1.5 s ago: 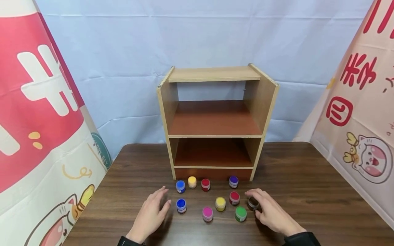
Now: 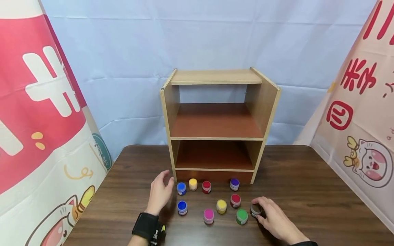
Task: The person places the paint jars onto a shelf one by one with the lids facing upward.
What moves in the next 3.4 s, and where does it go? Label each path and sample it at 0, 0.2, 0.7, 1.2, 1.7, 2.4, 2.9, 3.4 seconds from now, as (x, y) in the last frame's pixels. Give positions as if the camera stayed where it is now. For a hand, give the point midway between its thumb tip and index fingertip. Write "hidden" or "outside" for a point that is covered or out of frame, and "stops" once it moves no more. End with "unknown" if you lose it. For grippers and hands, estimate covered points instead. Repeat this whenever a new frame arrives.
brown-lidded paint jar: (255, 210) (256, 210) (255, 210) (255, 209) (255, 210) (254, 204) (242, 191) (218, 171)
left hand: (176, 174) (176, 163) (181, 159) stops
right hand: (257, 209) (258, 210) (257, 209) (257, 209) (257, 209) (256, 202) (244, 190) (219, 170)

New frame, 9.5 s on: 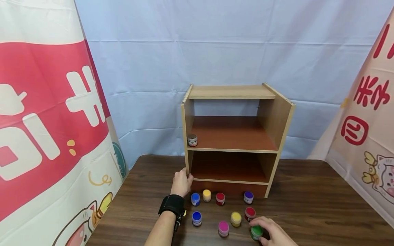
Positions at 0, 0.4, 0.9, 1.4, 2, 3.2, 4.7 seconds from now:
green-lidded paint jar: (257, 232) (255, 231) (255, 231) (255, 232) (255, 225) (227, 163) (214, 142)
right hand: (258, 231) (255, 230) (255, 230) (255, 231) (254, 223) (229, 162) (216, 141)

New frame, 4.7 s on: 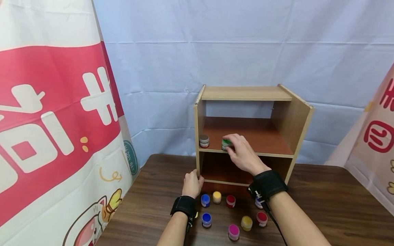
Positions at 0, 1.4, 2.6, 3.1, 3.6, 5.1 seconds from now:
right hand: (228, 143) (226, 141) (238, 140) (254, 158) (264, 188) (262, 218)

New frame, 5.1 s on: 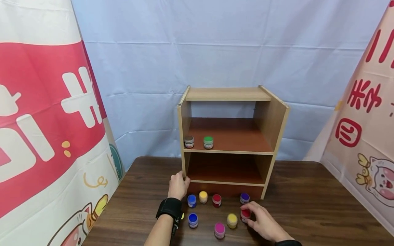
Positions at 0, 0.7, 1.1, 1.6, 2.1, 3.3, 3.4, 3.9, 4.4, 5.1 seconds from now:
red-lidded paint jar: (246, 215) (246, 216) (246, 215) (245, 210) (243, 198) (236, 165) (236, 162) (232, 153) (230, 147) (227, 145)
right hand: (247, 214) (247, 214) (247, 214) (247, 208) (245, 197) (239, 165) (238, 162) (234, 153) (231, 147) (229, 145)

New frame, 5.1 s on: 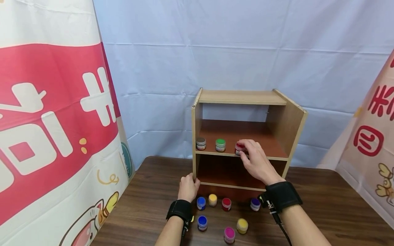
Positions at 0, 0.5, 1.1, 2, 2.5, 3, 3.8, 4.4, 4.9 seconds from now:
right hand: (242, 148) (243, 147) (242, 146) (249, 152) (253, 165) (239, 202) (231, 235) stops

